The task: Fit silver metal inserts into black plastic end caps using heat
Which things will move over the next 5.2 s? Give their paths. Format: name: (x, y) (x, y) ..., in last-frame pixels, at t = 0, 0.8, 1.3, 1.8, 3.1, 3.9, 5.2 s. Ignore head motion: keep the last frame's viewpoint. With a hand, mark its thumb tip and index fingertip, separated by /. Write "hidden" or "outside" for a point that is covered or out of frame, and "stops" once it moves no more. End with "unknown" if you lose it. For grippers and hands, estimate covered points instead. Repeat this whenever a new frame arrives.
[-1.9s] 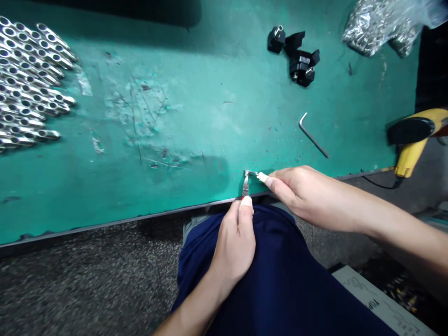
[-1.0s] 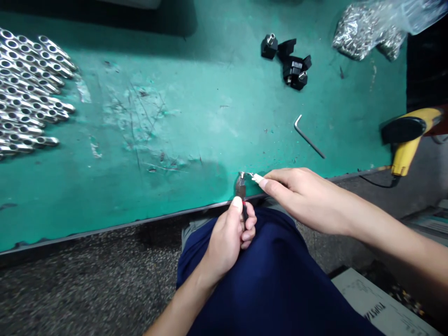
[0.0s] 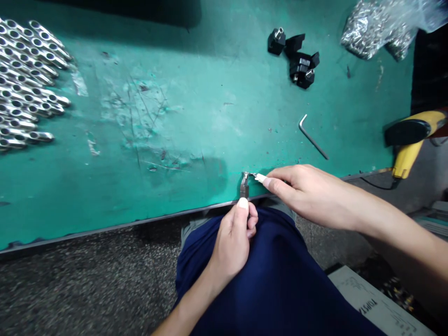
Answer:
cream-handled cutters: (262, 179) (262, 179) (261, 178) (262, 178) (276, 163) (264, 160) (265, 161)
left hand: (245, 198)/(256, 219) (241, 199)/(256, 218) (240, 198)/(255, 218) stops
right hand: (264, 179)/(280, 201) (265, 179)/(276, 201) (264, 179)/(276, 199) (264, 179)/(278, 199) (258, 176)/(266, 178) (253, 173)/(252, 169) (252, 174)/(252, 169)

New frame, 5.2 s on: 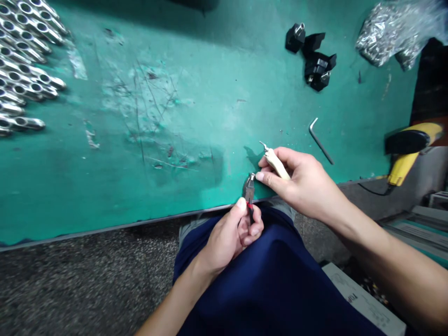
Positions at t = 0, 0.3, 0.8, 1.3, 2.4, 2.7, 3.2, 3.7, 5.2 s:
red-handled pliers: (249, 196) (249, 196) (249, 196) (250, 196) (198, 215) (171, 221) (134, 225) (81, 230) (176, 128)
cream-handled cutters: (276, 163) (276, 163) (270, 169) (273, 176) (274, 185) (275, 181) hidden hidden (346, 163)
small silver metal insert: (252, 176) (252, 176) (253, 176) (257, 178) (198, 188) (167, 192) (124, 193) (60, 193) hidden
left hand: (244, 198)/(258, 220) (245, 198)/(259, 219) (245, 199)/(259, 219) (244, 199)/(254, 223) (196, 221)/(216, 245) (169, 233)/(193, 257) unknown
right hand: (262, 176)/(262, 171) (263, 176)/(261, 171) (267, 176)/(260, 171) (270, 180)/(259, 174) (276, 191)/(260, 182) (273, 191)/(261, 190) unknown

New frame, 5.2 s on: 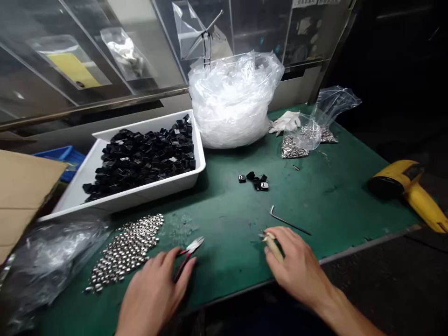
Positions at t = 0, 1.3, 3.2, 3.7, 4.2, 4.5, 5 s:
red-handled pliers: (190, 250) (240, 177) (213, 228) (214, 231) stops
cream-handled cutters: (273, 246) (293, 262) (327, 194) stops
yellow heat gun: (405, 182) (405, 182) (349, 238) (325, 236) stops
black plastic end cap: (251, 176) (250, 175) (217, 212) (218, 214) stops
left hand: (197, 253)/(188, 242) (245, 179)/(234, 176) (212, 237)/(213, 231) (214, 240)/(213, 231) stops
right hand: (271, 250)/(263, 239) (298, 263)/(288, 252) (332, 270)/(319, 267) (315, 267)/(300, 263) (317, 263)/(300, 259) stops

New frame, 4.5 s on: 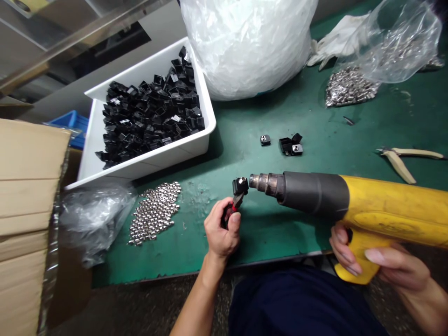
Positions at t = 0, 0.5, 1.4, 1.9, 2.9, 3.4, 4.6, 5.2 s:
yellow heat gun: (371, 208) (369, 208) (364, 207) (363, 207) (362, 206) (362, 205) (365, 203) (367, 201)

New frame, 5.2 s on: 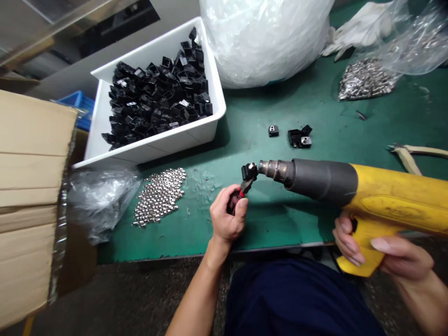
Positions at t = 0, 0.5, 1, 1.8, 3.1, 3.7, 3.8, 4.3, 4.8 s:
yellow heat gun: (373, 194) (379, 196) (378, 193) (406, 205) (439, 242) (437, 247) (438, 248) (429, 239) (421, 235)
black plastic end cap: (249, 172) (251, 171) (253, 171) (258, 174) (252, 177) stops
left hand: (245, 200)/(241, 188) (244, 200)/(241, 188) (246, 200)/(242, 188) (249, 203)/(242, 189) (247, 203)/(228, 192) stops
right hand: (378, 242)/(349, 230) (380, 244)/(349, 231) (380, 242)/(349, 231) (405, 260)/(366, 243) (430, 315)/(380, 286) (432, 320)/(381, 290) (434, 319)/(382, 291) (421, 314)/(377, 287) (415, 308)/(372, 285)

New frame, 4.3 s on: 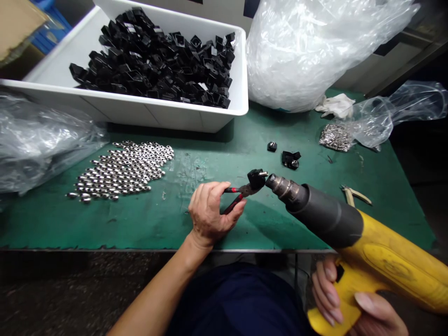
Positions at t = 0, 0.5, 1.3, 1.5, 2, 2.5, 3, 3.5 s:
yellow heat gun: (371, 245) (366, 242) (365, 243) stops
right hand: (363, 299)/(336, 282) (359, 295)/(333, 281) (355, 294)/(330, 280) (353, 292)/(328, 279) (351, 294)/(327, 280) (347, 293)/(323, 279) stops

